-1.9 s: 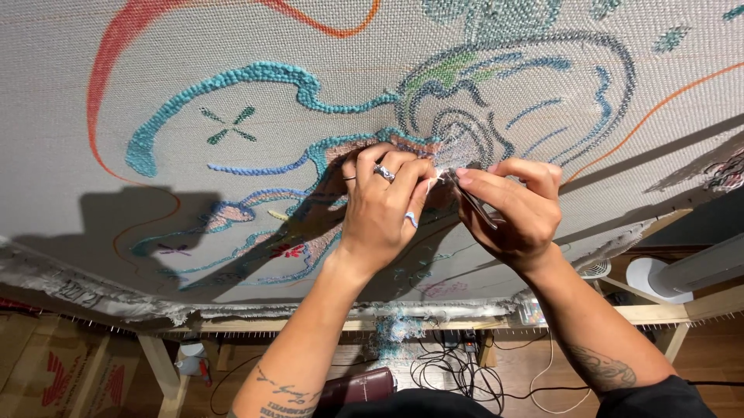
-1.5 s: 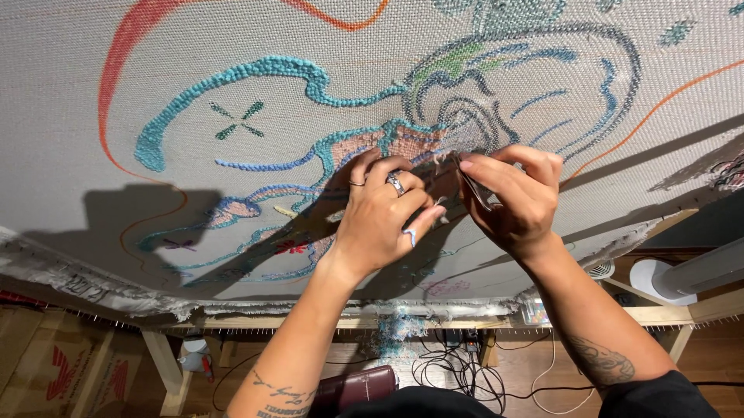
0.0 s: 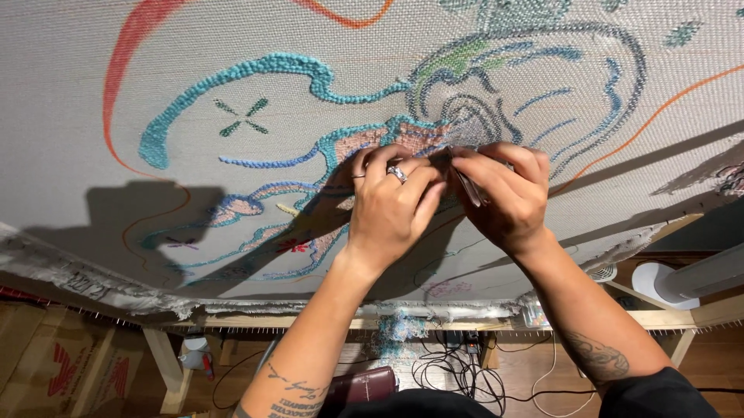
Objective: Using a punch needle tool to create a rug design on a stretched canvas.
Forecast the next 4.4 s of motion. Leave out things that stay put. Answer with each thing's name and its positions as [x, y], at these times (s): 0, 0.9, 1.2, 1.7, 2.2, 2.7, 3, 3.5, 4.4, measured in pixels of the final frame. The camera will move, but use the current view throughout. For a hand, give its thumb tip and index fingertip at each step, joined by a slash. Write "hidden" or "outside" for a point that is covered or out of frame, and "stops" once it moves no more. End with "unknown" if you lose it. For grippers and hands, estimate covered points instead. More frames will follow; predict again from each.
metal tweezers: [466, 183] [469, 210] [461, 184] [459, 185] [463, 192] [462, 190] [464, 200] [462, 195] [463, 191]
left hand: [443, 185]/[436, 176] [434, 182]/[446, 133] stops
right hand: [456, 169]/[451, 157] [448, 191]/[445, 192] [449, 166]/[449, 161] [452, 167]/[443, 161] [452, 178]/[448, 167] [449, 174]/[447, 168] [449, 180]/[447, 179] [452, 181]/[446, 172] [455, 177]/[447, 167]

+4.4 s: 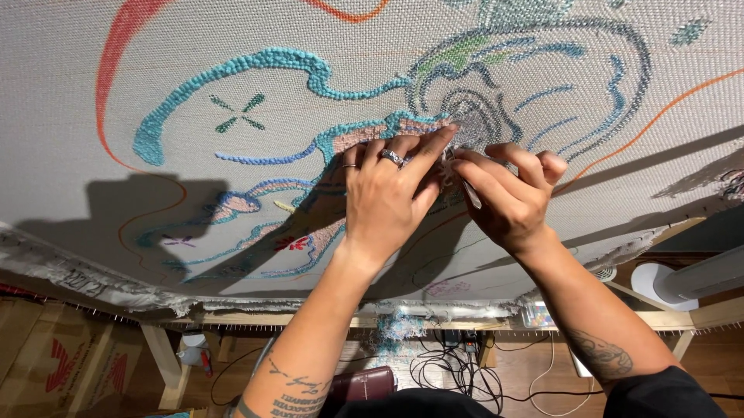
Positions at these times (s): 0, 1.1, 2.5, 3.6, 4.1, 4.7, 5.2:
metal tweezers: [466, 187] [462, 189] [531, 204] [562, 189] [578, 179] [539, 194] [474, 198]
tuft of loose pale yarn: hidden hidden [456, 187] [458, 217] hidden hidden hidden
left hand: [436, 182]/[452, 127] [437, 186]/[455, 132] [451, 175]/[451, 170] [466, 219]/[451, 219] [445, 225]/[445, 220] [466, 192]/[472, 163] [460, 180]/[476, 142]
right hand: [458, 173]/[450, 163] [457, 176]/[449, 164] [507, 193]/[506, 188] [538, 189]/[535, 178] [558, 185]/[573, 156] [525, 181]/[535, 170] [462, 190]/[467, 185]

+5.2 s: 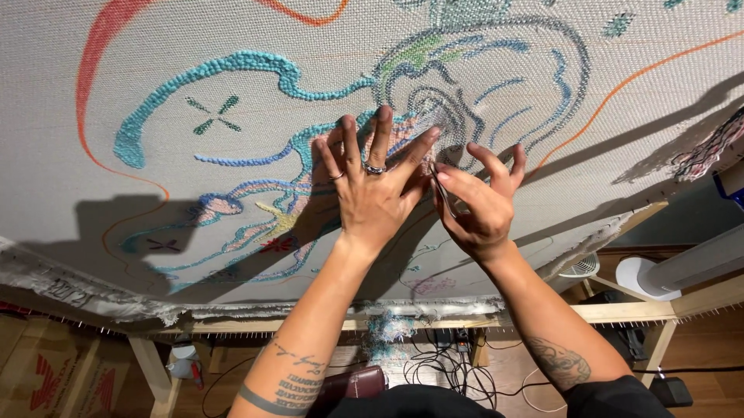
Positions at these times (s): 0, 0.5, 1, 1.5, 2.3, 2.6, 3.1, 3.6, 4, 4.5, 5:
metal tweezers: [442, 189] [443, 185] [445, 187] [448, 190] [445, 187] [463, 192] [440, 177] [446, 176] [475, 183] [444, 183] [503, 197]
right hand: [431, 183]/[433, 177] [427, 176]/[434, 172] [432, 177]/[439, 173] [435, 177]/[443, 178] [432, 167]/[439, 170] [446, 168]/[449, 171] [428, 157]/[429, 165] [431, 161]/[437, 162] [455, 161]/[460, 167] [432, 164]/[432, 168] [478, 171]/[484, 176]

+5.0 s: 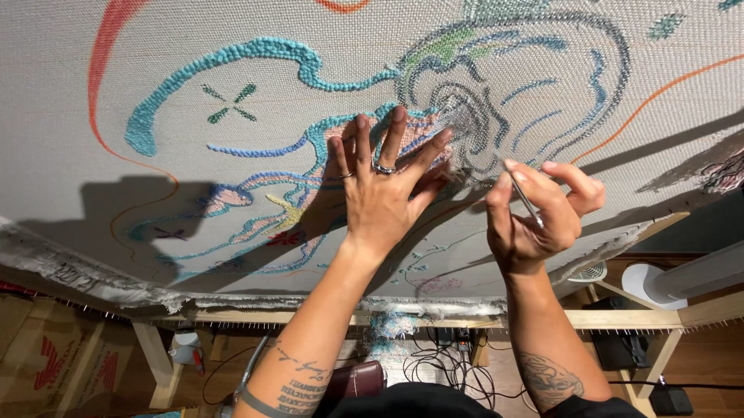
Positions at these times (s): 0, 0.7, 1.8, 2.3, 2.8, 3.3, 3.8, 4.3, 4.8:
metal tweezers: [524, 199] [473, 185] [480, 183] [499, 180] [471, 179] [468, 176] [487, 192] [462, 191] [495, 185]
right hand: [500, 170]/[505, 175] [456, 163]/[460, 168] [459, 162]/[469, 163] [480, 161]/[484, 162] [457, 157]/[457, 164] [453, 152]/[458, 159] [468, 176]/[475, 176] [450, 172]/[451, 175] [472, 176]/[483, 172]

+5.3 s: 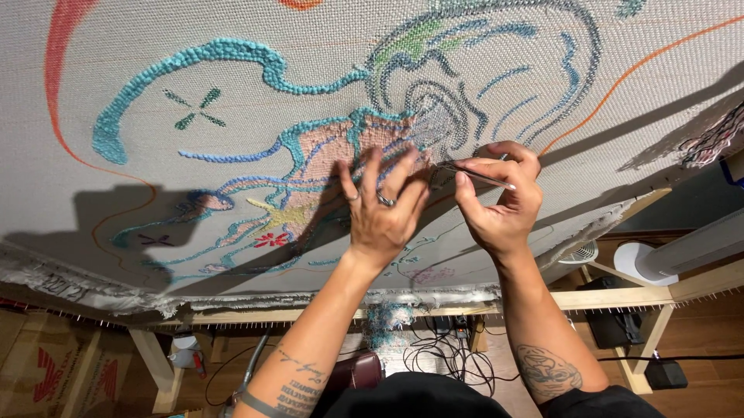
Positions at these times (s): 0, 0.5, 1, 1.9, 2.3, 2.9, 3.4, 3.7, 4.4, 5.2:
metal tweezers: [484, 176] [457, 204] [442, 192] [439, 191] [443, 193] [436, 188] [446, 195] [446, 192] [448, 191] [453, 192]
left hand: [430, 187]/[419, 184] [429, 178]/[436, 149] [432, 177]/[439, 145] [429, 175]/[436, 137] stops
right hand: [456, 171]/[466, 166] [439, 188]/[445, 183] [429, 179]/[435, 179] [426, 177]/[431, 178] [431, 174]/[432, 175] [424, 174]/[427, 177] [429, 178]/[435, 178] [434, 175]/[436, 175] stops

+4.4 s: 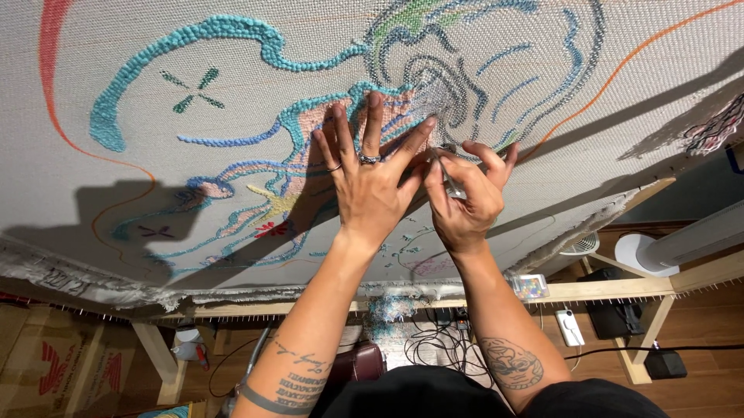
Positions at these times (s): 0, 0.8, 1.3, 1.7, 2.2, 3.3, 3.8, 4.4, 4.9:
metal tweezers: [450, 180] [455, 182] [440, 172] [472, 178] [439, 169] [452, 174] [445, 168] [452, 173] [464, 182]
left hand: [427, 165]/[438, 125] [429, 164]/[438, 125] [426, 166]/[438, 127] [425, 166]/[437, 126] [425, 169]/[438, 128] [424, 169]/[439, 128] [428, 169]/[440, 130] [428, 169]/[439, 131] [427, 171]/[415, 118]
right hand: [434, 160]/[435, 159] [440, 162]/[440, 162] [427, 159]/[433, 158] [455, 163]/[460, 164] [427, 156]/[433, 157] [435, 156]/[438, 153] [430, 153]/[436, 152] [439, 153]/[442, 148] [440, 163]/[452, 160]

